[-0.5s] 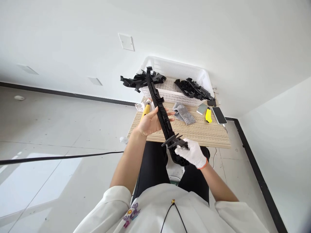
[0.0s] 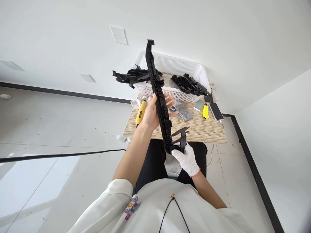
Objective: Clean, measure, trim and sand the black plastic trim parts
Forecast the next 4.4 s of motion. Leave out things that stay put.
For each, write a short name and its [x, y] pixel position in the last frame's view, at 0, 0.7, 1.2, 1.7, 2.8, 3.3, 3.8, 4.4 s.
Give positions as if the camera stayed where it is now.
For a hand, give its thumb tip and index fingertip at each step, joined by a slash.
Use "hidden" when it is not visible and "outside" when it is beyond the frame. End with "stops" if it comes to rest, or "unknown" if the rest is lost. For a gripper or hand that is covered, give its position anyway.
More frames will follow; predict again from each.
long black plastic trim part: [160, 100] [162, 97] [165, 99] [165, 100] [166, 101] [165, 101] [160, 100] [162, 102]
black caliper: [183, 138] [182, 130] [180, 130] [177, 130] [176, 129] [197, 125] [196, 115] [194, 110]
left hand: [156, 92]/[169, 96] [169, 117]/[170, 110] [170, 117]/[172, 110] [171, 117]/[172, 111] [172, 118]/[172, 113] [169, 123]/[170, 118] [164, 116]/[165, 113] [165, 115]/[166, 114]
right hand: [172, 150]/[172, 144] [184, 134]/[186, 123] [182, 132]/[184, 116] [184, 129]/[182, 115] [185, 129]/[183, 119] [200, 133]/[203, 130] [199, 122]/[199, 117] [198, 117]/[198, 114]

